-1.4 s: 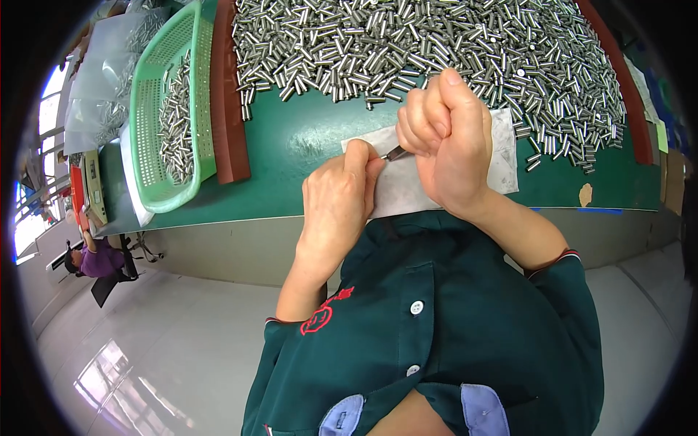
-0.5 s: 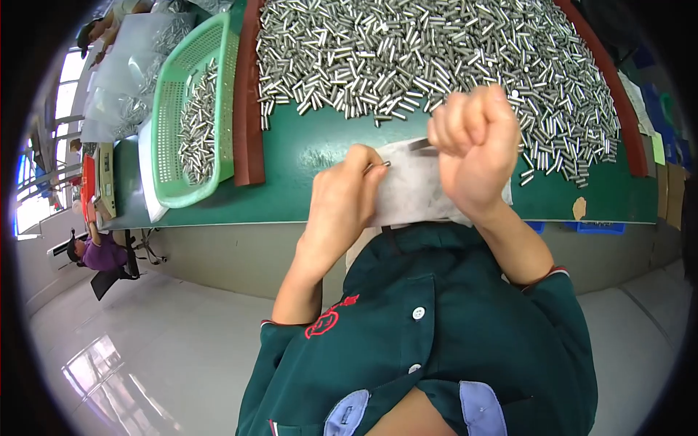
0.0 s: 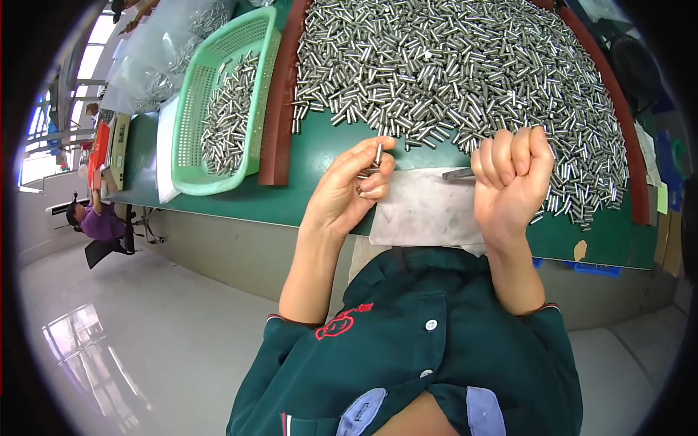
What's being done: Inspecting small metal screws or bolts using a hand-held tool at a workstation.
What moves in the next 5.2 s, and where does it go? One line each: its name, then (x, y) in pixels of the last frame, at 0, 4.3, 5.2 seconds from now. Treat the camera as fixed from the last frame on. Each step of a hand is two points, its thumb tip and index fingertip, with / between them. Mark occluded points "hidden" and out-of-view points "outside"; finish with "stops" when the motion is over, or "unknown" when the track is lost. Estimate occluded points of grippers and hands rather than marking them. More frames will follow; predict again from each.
flat metal scraper blade: (459, 173) hidden (438, 197)
small bunch of steel pins: hidden (354, 127) (419, 204)
left hand: (370, 149)/(389, 146) (346, 123)/(361, 116) (414, 210)/(404, 213)

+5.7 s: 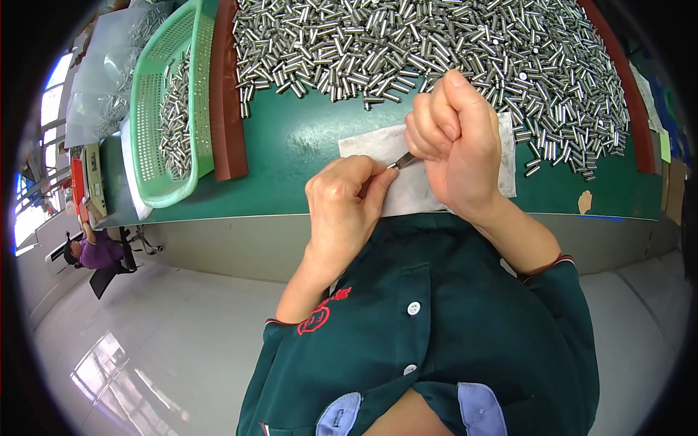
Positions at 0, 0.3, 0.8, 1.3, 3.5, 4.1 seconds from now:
small bunch of steel pins: (392, 166) (392, 166) (392, 167) (391, 164) (300, 112) (385, 168)
left hand: (383, 172)/(375, 173) (385, 174)/(375, 178) (385, 176)/(375, 180) (386, 173)/(374, 179) (291, 108)/(301, 101) (382, 173)/(371, 170)

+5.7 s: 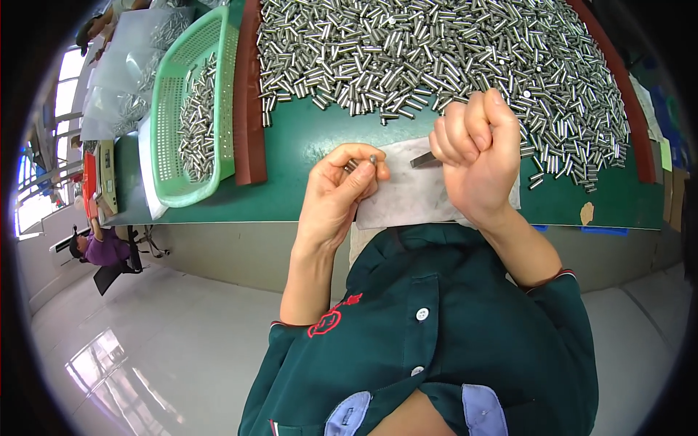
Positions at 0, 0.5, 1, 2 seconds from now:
small bunch of steel pins: (362, 165) (369, 170) (360, 170) (331, 155)
left hand: (369, 163)/(376, 157) (390, 174)/(382, 165) (376, 163)/(383, 153) (312, 139)/(325, 137)

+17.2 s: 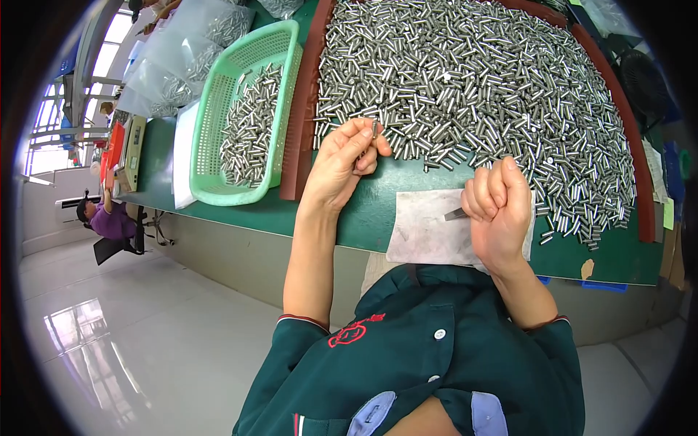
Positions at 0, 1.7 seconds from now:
small steel pin: (375, 129) (427, 213)
left hand: (368, 130)/(377, 133) (419, 218)/(412, 219)

